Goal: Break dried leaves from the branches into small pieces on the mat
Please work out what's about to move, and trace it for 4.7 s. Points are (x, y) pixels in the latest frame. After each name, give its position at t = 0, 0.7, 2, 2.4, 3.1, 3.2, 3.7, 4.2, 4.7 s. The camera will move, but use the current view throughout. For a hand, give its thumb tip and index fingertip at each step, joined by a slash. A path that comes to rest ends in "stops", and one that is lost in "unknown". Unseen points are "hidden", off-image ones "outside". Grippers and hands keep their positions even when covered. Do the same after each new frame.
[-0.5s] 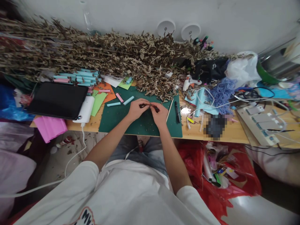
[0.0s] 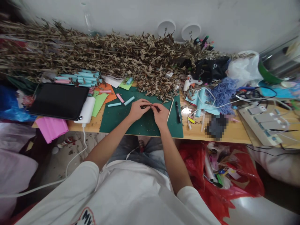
small bunch of dried leaves: (147, 106) (146, 106) (146, 106) (146, 107) (141, 103) (142, 103) (140, 102) (130, 99) (130, 99)
left hand: (150, 107)/(152, 105) (150, 107)/(151, 106) (150, 106)/(151, 105) (149, 108)/(151, 106) (147, 104)/(148, 103) (147, 103)/(147, 103) (146, 101)/(145, 101) (138, 96)/(137, 96) (138, 96)/(138, 96)
right hand: (152, 106)/(151, 105) (153, 106)/(151, 106) (152, 106)/(150, 106) (152, 107)/(151, 107) (155, 104)/(154, 103) (155, 102)/(154, 102) (152, 116)/(163, 107) (143, 110)/(150, 96) (144, 96)/(145, 86)

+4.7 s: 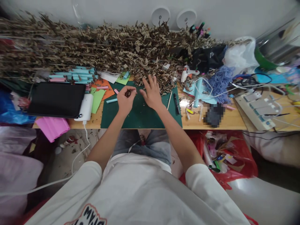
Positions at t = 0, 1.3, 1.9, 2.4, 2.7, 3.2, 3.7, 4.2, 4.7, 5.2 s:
small bunch of dried leaves: (128, 93) (142, 99) (141, 100) stops
left hand: (136, 90)/(135, 90) (147, 99)/(146, 97) stops
right hand: (141, 90)/(142, 80) (149, 100)/(146, 98) (148, 100)/(145, 100) (149, 100)/(147, 98) (148, 100)/(145, 99) (149, 101)/(147, 102) (152, 101)/(148, 99) (148, 100)/(145, 101) (149, 100)/(148, 101) (147, 100)/(145, 99)

